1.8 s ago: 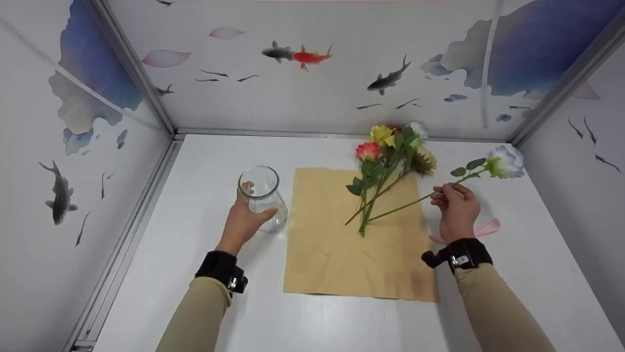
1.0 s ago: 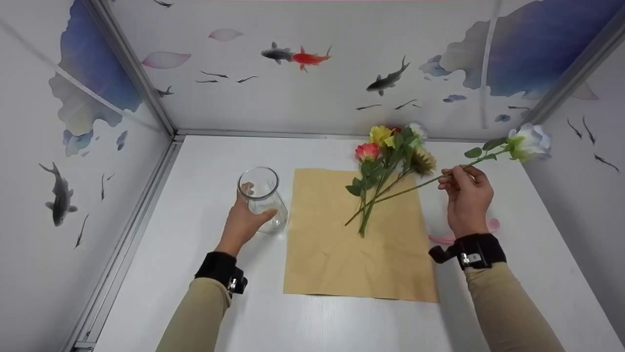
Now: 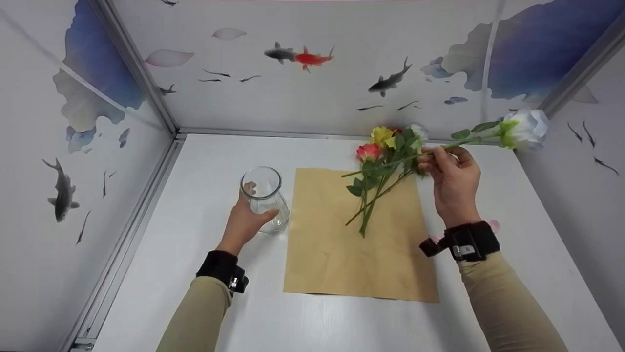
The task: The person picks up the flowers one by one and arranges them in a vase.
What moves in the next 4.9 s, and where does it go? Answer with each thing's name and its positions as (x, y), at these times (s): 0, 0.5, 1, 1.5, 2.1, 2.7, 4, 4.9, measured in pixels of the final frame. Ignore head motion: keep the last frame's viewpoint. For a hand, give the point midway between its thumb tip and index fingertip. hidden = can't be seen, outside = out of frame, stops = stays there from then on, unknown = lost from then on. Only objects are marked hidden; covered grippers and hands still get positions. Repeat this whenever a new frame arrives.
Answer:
pale blue rose: (461, 144) (445, 137) (428, 130) (410, 126) (375, 127) (345, 140) (327, 158) (316, 159)
right hand: (442, 152) (423, 145) (404, 140) (383, 139) (347, 149) (320, 166) (305, 178) (305, 173)

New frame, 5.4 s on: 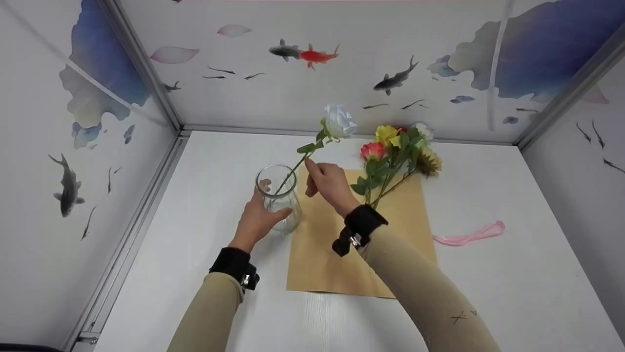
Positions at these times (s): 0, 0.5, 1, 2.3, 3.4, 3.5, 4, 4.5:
right hand: (312, 176) (330, 186) (359, 193) (391, 200) (395, 197) (395, 198) (393, 199) (390, 201)

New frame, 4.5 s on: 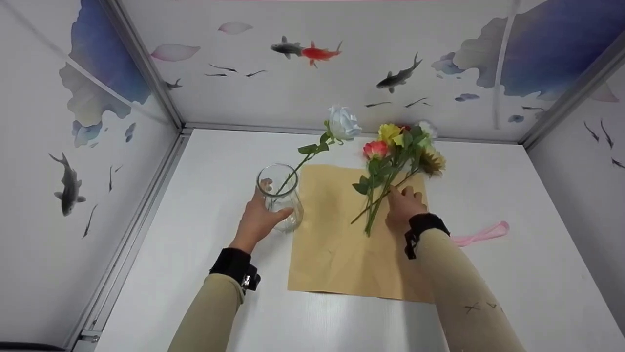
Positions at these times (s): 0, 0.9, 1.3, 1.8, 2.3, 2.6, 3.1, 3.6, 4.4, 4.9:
pale yellow sunflower: (407, 176) (421, 189) (428, 192) (439, 199) (444, 188) (448, 185) (456, 174) (469, 164) (472, 149) (467, 143)
right hand: (393, 201) (401, 206) (408, 205) (425, 206) (430, 199) (432, 195) (440, 183) (450, 172) (451, 157) (443, 153)

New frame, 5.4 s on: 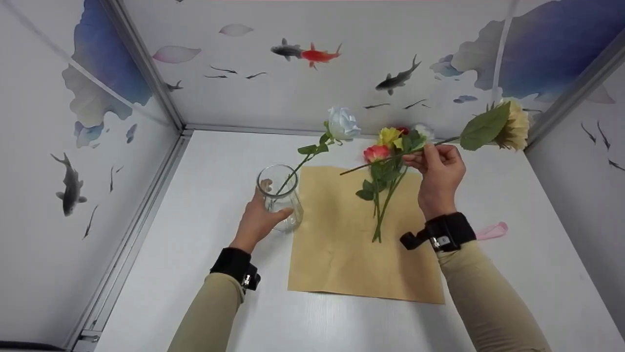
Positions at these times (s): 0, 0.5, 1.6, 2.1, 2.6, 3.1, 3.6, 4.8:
pale yellow sunflower: (454, 139) (439, 136) (393, 142) (365, 150) (345, 161) (339, 171) (331, 166) (315, 153)
right hand: (431, 151) (414, 149) (360, 155) (338, 165) (323, 171) (316, 180) (314, 178) (304, 170)

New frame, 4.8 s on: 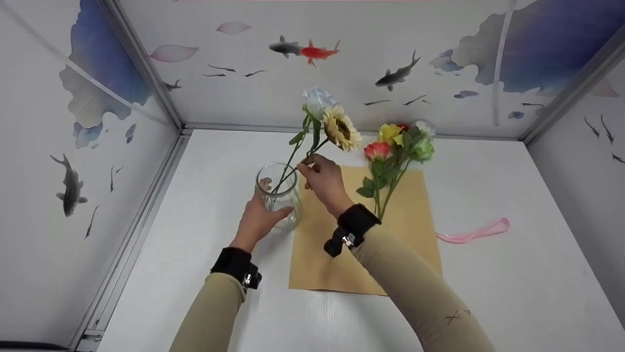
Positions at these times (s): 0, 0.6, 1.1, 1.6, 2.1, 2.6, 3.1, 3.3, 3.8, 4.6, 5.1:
light green flower: (402, 174) (402, 174) (402, 174) (402, 174) (402, 174) (402, 174) (402, 174) (402, 174) (402, 174) (399, 178) (413, 186)
right hand: (303, 168) (303, 172) (313, 178) (330, 182) (352, 186) (379, 186) (403, 190) (405, 194) (402, 196) (398, 200) (399, 207)

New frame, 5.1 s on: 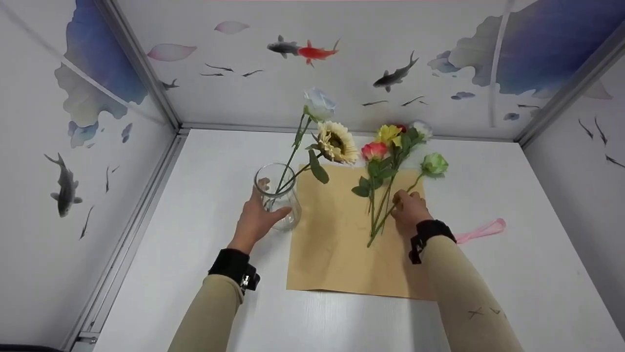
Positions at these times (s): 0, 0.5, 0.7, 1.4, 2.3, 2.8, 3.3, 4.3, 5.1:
light green flower: (412, 187) (418, 194) (420, 194) (422, 195) (424, 193) (426, 193) (436, 177) (441, 158) (426, 151)
right hand: (397, 208) (400, 208) (400, 206) (408, 209) (412, 207) (418, 203) (425, 190) (414, 170) (389, 167)

